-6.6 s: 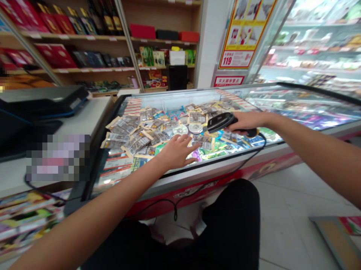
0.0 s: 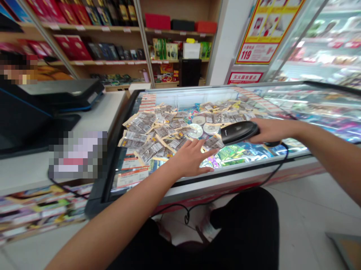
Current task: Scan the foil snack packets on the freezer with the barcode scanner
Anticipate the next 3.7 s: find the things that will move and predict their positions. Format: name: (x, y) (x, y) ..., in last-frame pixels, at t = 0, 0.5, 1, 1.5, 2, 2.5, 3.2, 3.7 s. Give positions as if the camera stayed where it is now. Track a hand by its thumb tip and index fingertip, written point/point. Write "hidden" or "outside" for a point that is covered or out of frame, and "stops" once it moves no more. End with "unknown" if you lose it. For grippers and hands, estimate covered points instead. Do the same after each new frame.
black barcode scanner: hidden hidden hidden (229, 118) (246, 135) (248, 133) (247, 130) (235, 111)
foil snack packet: hidden hidden hidden (183, 134) (210, 139) (211, 140) (213, 143) hidden
left hand: (213, 171)/(218, 152) (214, 164)/(215, 152) (213, 161)/(211, 147) (205, 150)/(199, 137) (209, 158)/(209, 146) (208, 158)/(209, 147) (207, 157)/(211, 145) (201, 148)/(200, 145)

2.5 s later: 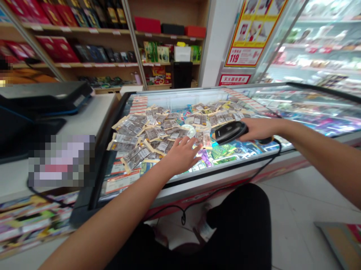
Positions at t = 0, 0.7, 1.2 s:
black barcode scanner: (236, 132) (235, 129) (223, 112)
left hand: (200, 158)/(201, 147) (199, 156)/(202, 145) (193, 148)/(192, 145)
right hand: (238, 141)/(240, 137) (242, 139)/(246, 133) (222, 124)/(224, 117)

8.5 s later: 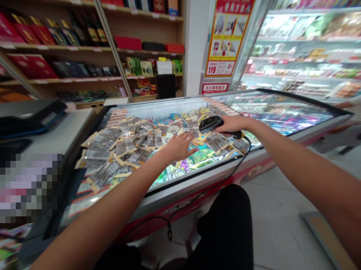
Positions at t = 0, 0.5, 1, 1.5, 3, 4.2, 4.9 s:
black barcode scanner: (216, 124) (214, 130) (222, 121) (219, 124) (213, 136) (231, 144) (234, 136)
foil snack packet: hidden hidden hidden hidden hidden (196, 151) (223, 148)
left hand: (197, 150)/(193, 140) (189, 165)/(183, 152) (184, 161)/(174, 153) (199, 137)/(193, 133) (180, 150)/(180, 145) (192, 167)/(193, 152) (191, 157)/(185, 144)
right hand: (215, 134)/(225, 133) (214, 142)/(224, 139) (216, 132)/(228, 132) (212, 135)/(224, 137) (204, 146)/(212, 148) (224, 153)/(235, 156) (223, 144)/(226, 144)

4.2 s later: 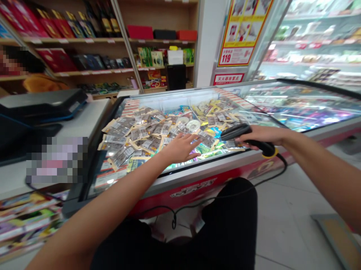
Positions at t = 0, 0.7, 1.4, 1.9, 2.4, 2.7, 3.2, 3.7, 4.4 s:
black barcode scanner: (243, 133) (246, 127) (240, 134) (241, 120) (231, 128) (241, 120) (242, 138) (245, 128) (217, 119)
foil snack packet: (205, 140) (233, 139) hidden hidden hidden hidden hidden hidden hidden
foil snack packet: hidden (187, 134) (203, 143) (231, 132) hidden hidden hidden hidden hidden
foil snack packet: hidden hidden hidden hidden hidden (197, 129) (203, 139) (200, 140) (208, 128)
left hand: (200, 155)/(202, 141) (200, 146)/(194, 133) (203, 157)/(198, 151) (198, 146)/(190, 143) (207, 158)/(215, 147) (206, 150)/(206, 143) (191, 131)/(190, 140) (189, 130)/(188, 138) (195, 145)/(197, 141)
right hand: (234, 142)/(246, 146) (234, 135)/(237, 134) (235, 147)/(243, 144) (232, 131)/(236, 132) (222, 137)/(220, 137) (229, 129)/(230, 131) (240, 151)/(237, 145) (237, 141)/(242, 138) (212, 128)/(212, 127)

